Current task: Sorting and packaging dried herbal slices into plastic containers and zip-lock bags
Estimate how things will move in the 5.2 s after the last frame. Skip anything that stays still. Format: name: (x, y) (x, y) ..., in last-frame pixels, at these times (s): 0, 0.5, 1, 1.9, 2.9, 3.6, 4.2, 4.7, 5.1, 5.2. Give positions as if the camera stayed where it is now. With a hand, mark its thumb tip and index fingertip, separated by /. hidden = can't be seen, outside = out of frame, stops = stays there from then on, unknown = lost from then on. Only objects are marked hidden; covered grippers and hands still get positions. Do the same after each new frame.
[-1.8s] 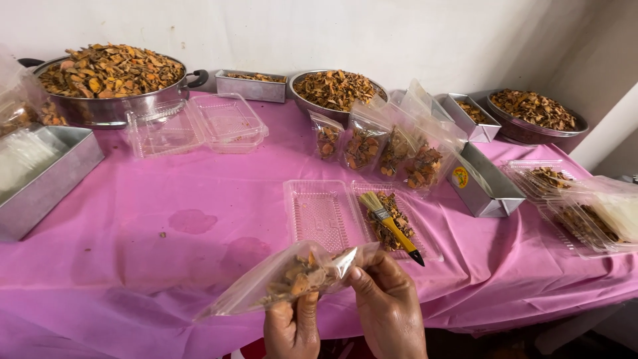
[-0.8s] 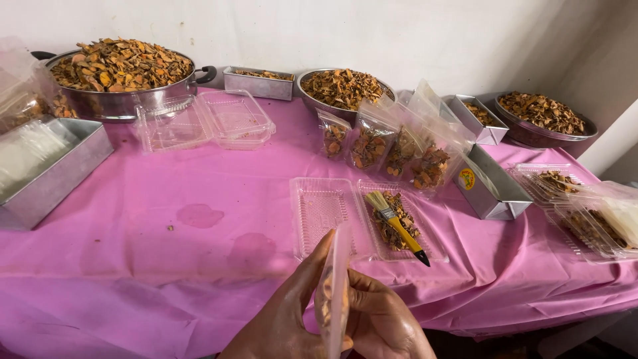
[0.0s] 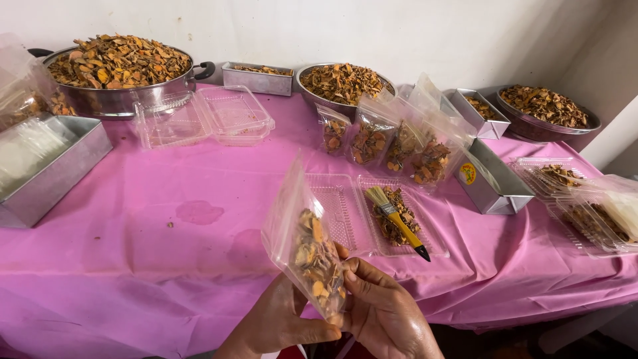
zip-lock bag of dried slices: (311, 254) (362, 256) (392, 247) (346, 273) (376, 142) (339, 171) (339, 171) (386, 118) (563, 130) (536, 140)
yellow-handled paintbrush: (398, 222) (398, 222) (398, 222) (398, 222) (398, 222) (388, 220) (403, 153) (427, 108) (622, 130) (588, 137)
clear clamshell container with dried slices: (361, 214) (361, 214) (361, 214) (361, 214) (361, 214) (349, 216) (343, 216) (343, 219) (346, 226) (347, 227)
left hand: (340, 331)/(347, 250) (334, 297)/(320, 226) (330, 285)/(333, 245) (317, 271)/(318, 264) (320, 274)/(344, 250) (307, 274)/(316, 247) (365, 285)/(376, 243) (351, 282)/(366, 263) (374, 283)/(374, 270) (377, 279)/(380, 267)
right hand: (347, 277)/(335, 253) (370, 329)/(395, 212) (410, 261)/(403, 227) (357, 282)/(342, 251) (382, 144)/(383, 135) (388, 238)/(372, 215) (395, 183)/(378, 168) (412, 137)/(416, 122) (576, 137)/(572, 148) (547, 144)/(541, 154)

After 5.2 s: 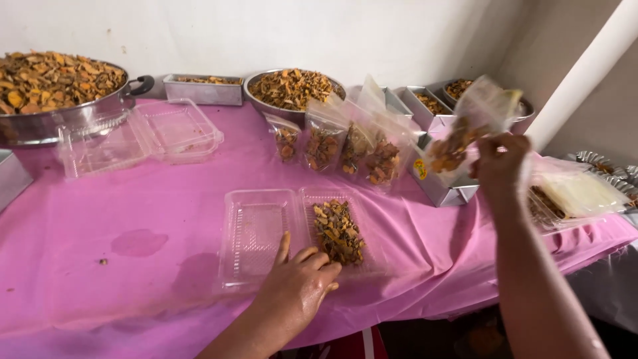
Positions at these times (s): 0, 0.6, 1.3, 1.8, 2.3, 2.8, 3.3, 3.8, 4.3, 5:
zip-lock bag of dried slices: (467, 135) (420, 159) stops
yellow-handled paintbrush: (505, 130) (446, 162) (489, 147) (412, 196) (353, 197) (345, 134) (341, 140) (354, 143) (314, 192) (332, 159)
tan dried herbal slice: hidden hidden hidden (332, 198) (308, 173) (294, 161) (288, 153) (274, 172) (259, 192) (259, 192)
left hand: (333, 288)/(335, 276) (322, 243)/(325, 249) (336, 227)/(353, 216) (339, 215)/(334, 205) (312, 185)/(313, 178) (298, 178)/(299, 164) (296, 175)/(295, 159) (269, 210)/(269, 202) (277, 190)/(275, 192) (302, 184)/(304, 179)
right hand: (479, 137)/(475, 147) (433, 168)/(437, 165) (482, 159)/(477, 148) (418, 199)/(408, 186) (357, 204)/(348, 192) (346, 150)/(344, 138) (336, 152)/(333, 149) (348, 155)/(347, 159) (324, 205)/(316, 199) (316, 184)/(312, 178)

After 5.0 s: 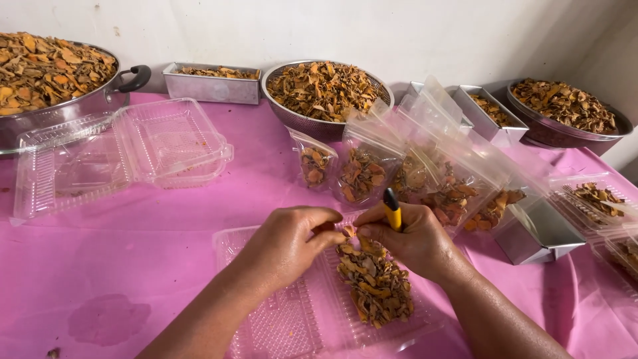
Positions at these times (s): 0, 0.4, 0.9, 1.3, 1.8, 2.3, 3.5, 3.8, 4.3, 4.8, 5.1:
yellow-handled paintbrush: (394, 218) (432, 214) (412, 224) (408, 221) (374, 251) (385, 242) (425, 246) (407, 232) (348, 284) (373, 346) (384, 295)
clear clamshell container with dried slices: (327, 289) (327, 289) (327, 289) (327, 289) (327, 289) (327, 289) (327, 289) (327, 289) (333, 290) (336, 327) (343, 286)
long orange dried herbal slice: (349, 232) (339, 230) (330, 223) (317, 259) (298, 281) (298, 281) (298, 281) (298, 281) hidden hidden hidden
small dried herbal slice: hidden hidden hidden hidden hidden (348, 237) (331, 220) (294, 269) hidden hidden hidden
left hand: (340, 242)/(343, 230) (339, 230)/(337, 226) (330, 221)/(326, 222) (322, 259)/(319, 260) (299, 230)/(306, 226) (344, 234)/(345, 232) (328, 222)/(328, 228) (292, 269)/(286, 274) (270, 190)/(266, 198) (265, 195)/(266, 196) (282, 253)/(288, 254)
right hand: (357, 236)/(351, 226) (410, 202)/(379, 206) (378, 218)/(374, 229) (370, 214)/(369, 209) (363, 251)/(354, 250) (358, 232)/(346, 230) (400, 224)/(372, 220) (374, 218)/(363, 198) (326, 292)/(331, 274) (349, 335)/(350, 342) (362, 292)/(362, 291)

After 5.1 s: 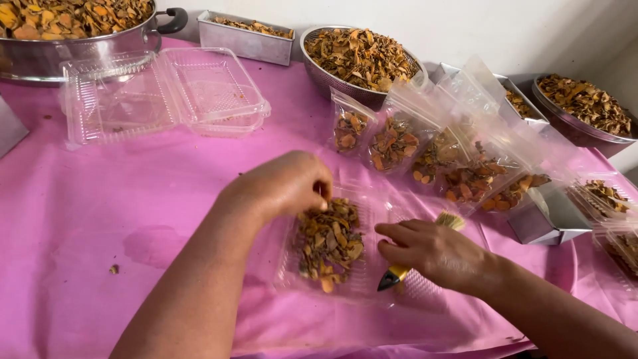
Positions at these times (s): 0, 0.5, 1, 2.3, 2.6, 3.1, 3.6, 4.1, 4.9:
yellow-handled paintbrush: (411, 257) (388, 249) (446, 188) (424, 178) (439, 184) (444, 170) (432, 178) (432, 179) (440, 175)
clear clamshell container with dried slices: (371, 246) (365, 232) (370, 242) stops
left hand: (324, 208)/(329, 210) (313, 239)/(326, 223) (326, 215)/(331, 216) (338, 189)/(350, 172) (349, 183)/(354, 163) (390, 224)/(406, 214) (325, 209)/(326, 208) (323, 192)/(330, 195) (354, 162)/(350, 166)
right hand: (390, 253)/(390, 252) (375, 240)/(364, 233) (423, 184)/(407, 188) (412, 180)/(406, 167) (410, 185)/(410, 171) (420, 165)/(419, 153) (408, 172)/(405, 159) (407, 175)/(402, 162) (422, 171)/(421, 155)

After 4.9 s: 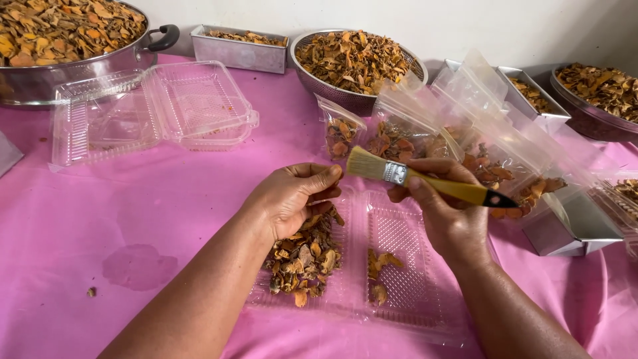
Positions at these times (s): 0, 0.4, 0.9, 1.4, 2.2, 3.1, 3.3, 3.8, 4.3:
yellow-handled paintbrush: (429, 182) (453, 168) (445, 175) (436, 179) (420, 184) (433, 175) (466, 161) (447, 169) (445, 170)
small brown dried herbal slice: hidden hidden hidden hidden (336, 186) (346, 183) (356, 186) (383, 248) hidden
left hand: (337, 171)/(336, 175) (377, 205)/(374, 192) (301, 245)/(317, 241) (307, 221)/(320, 226) (328, 188)/(326, 184) (344, 191)/(346, 184) (349, 192)/(352, 185) (375, 250)/(383, 250) (359, 247)/(371, 241)
right hand: (408, 179)/(408, 162) (437, 158)/(434, 148) (421, 165)/(423, 156) (414, 172)/(415, 162) (403, 183)/(399, 170) (428, 175)/(428, 167) (448, 165)/(450, 160) (428, 164)/(428, 159) (425, 166)/(423, 160)

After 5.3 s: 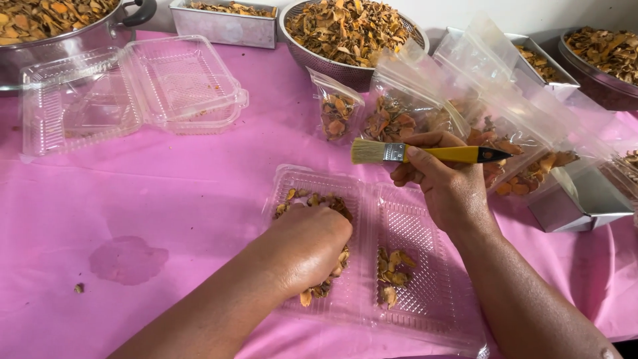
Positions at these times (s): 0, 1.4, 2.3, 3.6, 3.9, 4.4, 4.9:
yellow-handled paintbrush: (430, 154) (406, 181) (411, 164) (422, 170) (440, 150) (450, 144) (454, 147)
thin yellow dried herbal slice: hidden hidden hidden (322, 166) (339, 163) (351, 153) (418, 274)
left hand: (338, 271)/(325, 265) (357, 192)/(366, 143) (268, 225)/(285, 238) (307, 175)/(314, 152) (325, 173)/(332, 136) (339, 167)/(333, 116) (335, 202)/(358, 184)
right hand: (408, 147)/(405, 138) (377, 190)/(364, 174) (393, 164)/(382, 152) (407, 164)/(392, 152) (429, 138)/(417, 126) (446, 139)/(444, 142) (446, 140)/(432, 136)

